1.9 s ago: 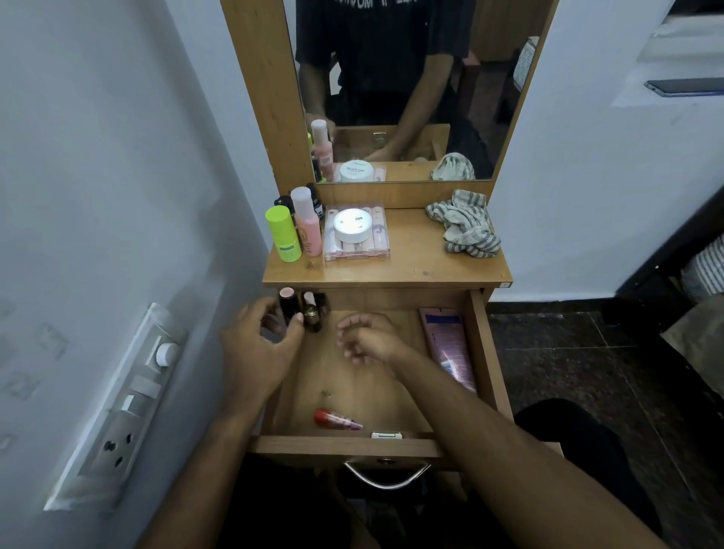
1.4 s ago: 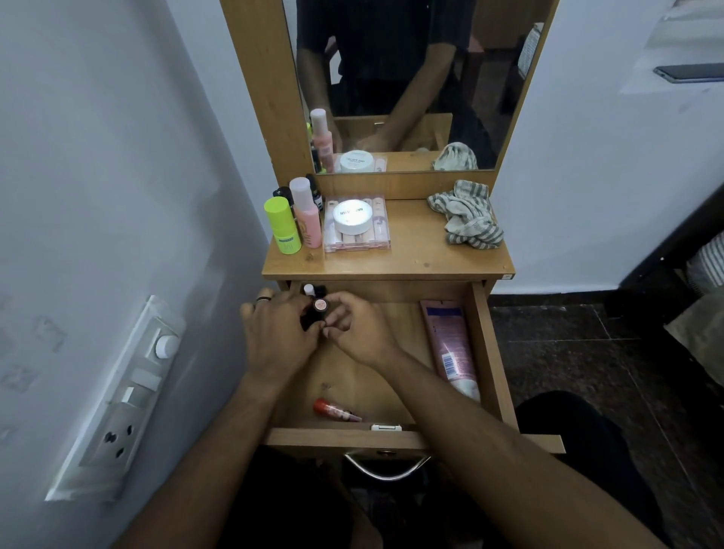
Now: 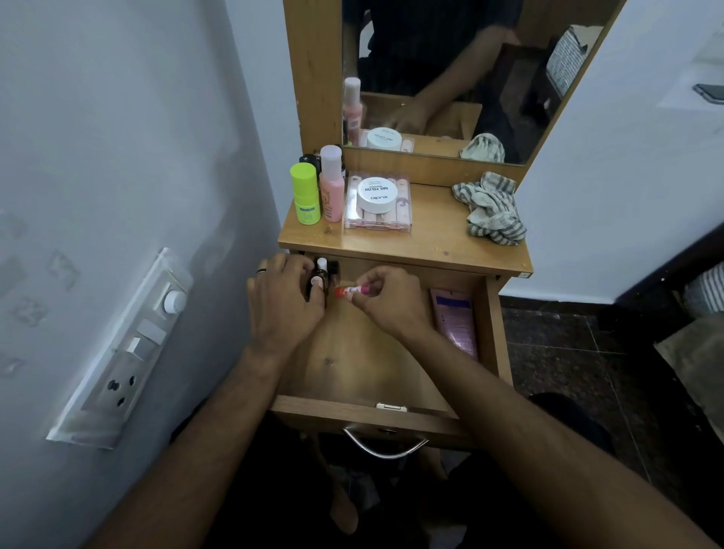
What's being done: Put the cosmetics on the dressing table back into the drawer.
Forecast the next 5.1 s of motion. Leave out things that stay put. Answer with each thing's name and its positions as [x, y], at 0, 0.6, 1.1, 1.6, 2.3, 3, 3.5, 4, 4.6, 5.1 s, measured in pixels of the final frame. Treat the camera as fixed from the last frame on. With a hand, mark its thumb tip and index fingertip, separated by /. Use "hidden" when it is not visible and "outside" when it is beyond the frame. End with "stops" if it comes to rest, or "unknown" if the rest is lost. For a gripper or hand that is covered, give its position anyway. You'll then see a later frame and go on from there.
red and pink lip balm tube: [353, 291] [340, 277] stops
neon green roll-on bottle: [305, 194] [305, 194] [305, 194] [305, 194] [304, 191] [310, 297] [314, 308] [316, 311] stops
pink spray bottle with pale cap: [331, 185] [331, 185] [331, 185] [331, 185] [331, 185] [331, 185] [331, 185] [331, 185] [338, 198] [344, 299]
left hand: [316, 284]/[309, 274] [308, 284]/[305, 274] [306, 284]/[305, 273] [304, 263]/[294, 247] [322, 210]/[298, 192] [322, 316]/[314, 285] [327, 322]/[312, 296] [335, 322]/[309, 300] [285, 280]/[284, 292] [288, 288]/[287, 294]
right hand: [351, 297]/[358, 290] [335, 286]/[338, 274] [336, 290]/[337, 282] [354, 292]/[352, 287] [356, 307]/[362, 289] [371, 281]/[373, 281] [368, 285]/[368, 286] [334, 142]/[353, 131] [330, 188]/[342, 167] [338, 299]/[342, 278]

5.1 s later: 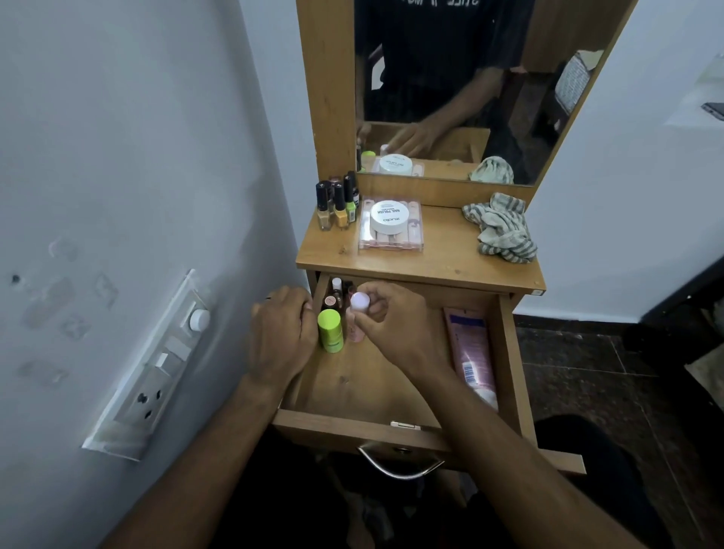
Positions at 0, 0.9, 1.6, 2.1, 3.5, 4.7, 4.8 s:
pink spray bottle with pale cap: [358, 316] [353, 310] [389, 314] stops
beige nail polish with black cap: [324, 208] [324, 208] [319, 200] [378, 277] [366, 315] [358, 326] [358, 326]
left hand: [304, 306]/[304, 312] [308, 221]/[303, 222] [322, 191]/[315, 183] [388, 273]/[381, 265] [375, 306]/[366, 300] [355, 262]/[351, 265] [342, 236]/[342, 240]
right hand: [352, 317]/[356, 296] [341, 302]/[361, 278] [387, 280]/[383, 270] [381, 294]/[387, 266] [394, 280]/[396, 267] [398, 309]/[398, 299] [404, 313]/[402, 300]

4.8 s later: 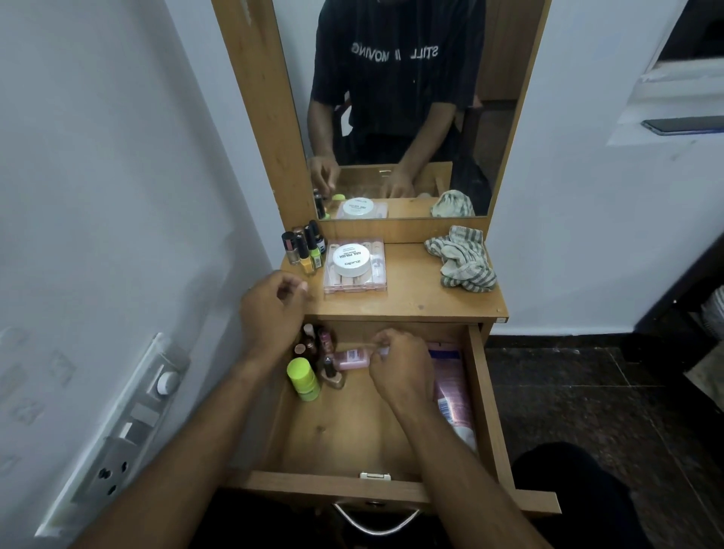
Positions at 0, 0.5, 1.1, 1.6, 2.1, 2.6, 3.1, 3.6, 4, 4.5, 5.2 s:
yellow nail polish with black cap: [304, 256] [305, 256] [279, 305] [298, 399] [293, 405] [292, 406] [292, 413] [292, 405] stops
green nail polish with black cap: [315, 250] [315, 250] [315, 250] [309, 254] [303, 286] [321, 405] [308, 411] [306, 400] stops
dark polish bottle with blue-white label: [319, 239] [319, 239] [319, 239] [319, 239] [319, 239] [319, 239] [319, 239] [319, 239] [316, 241] [317, 242] [324, 301]
nail polish with dark grey cap: [291, 248] [291, 248] [291, 248] [291, 248] [291, 248] [291, 248] [291, 248] [291, 248] [288, 243] [292, 244] [280, 361]
left hand: [303, 285]/[304, 288] [307, 232]/[304, 231] [275, 284]/[270, 275] [309, 398]/[304, 381] [305, 406]/[300, 389] [302, 407]/[296, 391] [296, 420]/[291, 402] [272, 338]/[272, 336] [294, 235]/[279, 216] [295, 244]/[295, 237] [294, 369]/[284, 351]
right hand: [375, 354]/[372, 340] [359, 351]/[356, 346] [313, 232]/[316, 222] [313, 234]/[308, 229] [308, 262]/[310, 255] [318, 394]/[316, 382] [307, 399]/[302, 390] [325, 341]/[325, 324] [312, 230]/[309, 220] [315, 229]/[313, 227] [325, 284]/[325, 274]

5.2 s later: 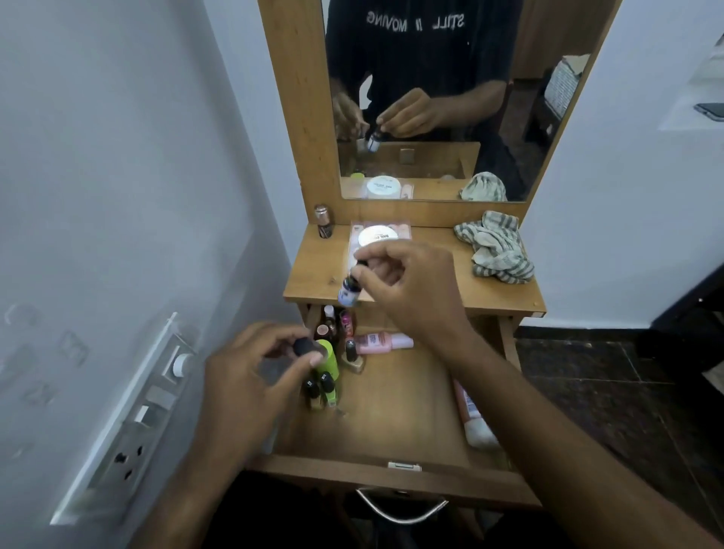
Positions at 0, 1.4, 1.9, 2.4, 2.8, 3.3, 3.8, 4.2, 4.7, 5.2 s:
dark polish bottle with blue-white label: [352, 286] [343, 385] stops
nail polish with dark grey cap: [307, 350] [322, 421] [321, 404] [330, 416] stops
nail polish with rose-gold cap: [324, 222] [324, 222] [324, 222] [324, 222] [324, 222] [324, 229] [353, 389] [348, 403] [343, 426] [342, 435]
round white nail polish remover jar: [378, 239] [378, 239] [378, 239] [372, 242] [377, 251] [382, 375] [382, 439] [386, 440] stops
left hand: [323, 360]/[314, 340] [329, 435]/[331, 410] [339, 418]/[331, 390] [319, 243]/[303, 216] [335, 227]/[331, 203] [324, 219]/[325, 211] [367, 404]/[363, 382] [359, 417]/[350, 398] [349, 437]/[350, 414] [336, 423]/[340, 420]
right hand: [358, 269]/[358, 258] [349, 374]/[337, 363] [370, 270]/[380, 242] [350, 254]/[366, 217] [352, 261]/[365, 232] [364, 402]/[363, 355] [378, 440]/[366, 432] [392, 447]/[362, 425] [421, 386]/[417, 373] [429, 317]/[431, 318]

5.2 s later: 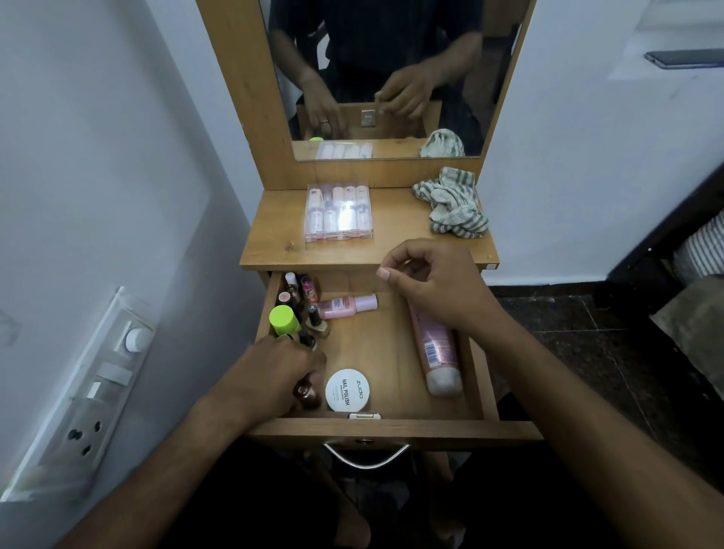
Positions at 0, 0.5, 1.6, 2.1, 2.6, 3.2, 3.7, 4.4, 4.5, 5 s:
round white nail polish remover jar: [347, 391] [347, 391] [347, 391] [347, 391] [347, 391] [347, 391] [359, 398] [382, 395] [382, 396] [383, 402]
clear box of pink press-on nails: [338, 212] [338, 212] [350, 226] [397, 337] [378, 338] [378, 342] [378, 344] [378, 342] [378, 341] [379, 348]
left hand: [301, 384]/[304, 380] [302, 404]/[324, 365] [325, 236]/[321, 239] [366, 358]/[364, 361] [350, 340]/[343, 365] [368, 363]/[351, 341] [370, 371]/[353, 338] [367, 369]/[350, 339] [367, 370]/[350, 339] [364, 376]/[353, 329]
right hand: [383, 272]/[385, 273] [377, 225]/[381, 212] [355, 258]/[370, 221] [408, 385]/[424, 341] [390, 370]/[398, 341] [392, 368]/[395, 339] [391, 371]/[392, 333] [390, 371]/[395, 333] [390, 372]/[394, 334] [391, 373]/[400, 328]

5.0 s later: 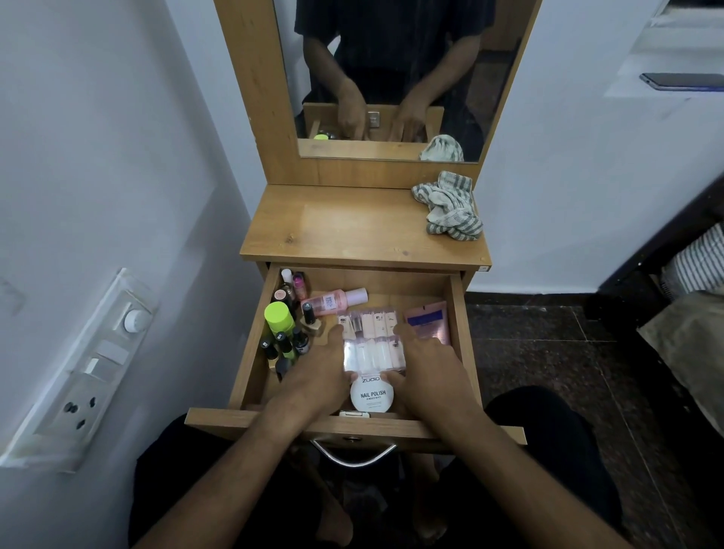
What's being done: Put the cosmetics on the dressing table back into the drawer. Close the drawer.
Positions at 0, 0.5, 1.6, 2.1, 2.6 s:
wooden drawer with metal handle: [356, 349] [356, 349] [363, 296] [364, 276] hidden
clear box of pink press-on nails: [371, 342] [370, 341] [376, 279] hidden hidden
left hand: [355, 369]/[347, 322] [351, 356]/[344, 327] [357, 281]/[345, 250] [353, 248]/[349, 236] [352, 273]/[355, 259]
right hand: [382, 366]/[392, 324] [379, 371]/[389, 328] [385, 328]/[403, 253] [388, 276]/[402, 250] unknown

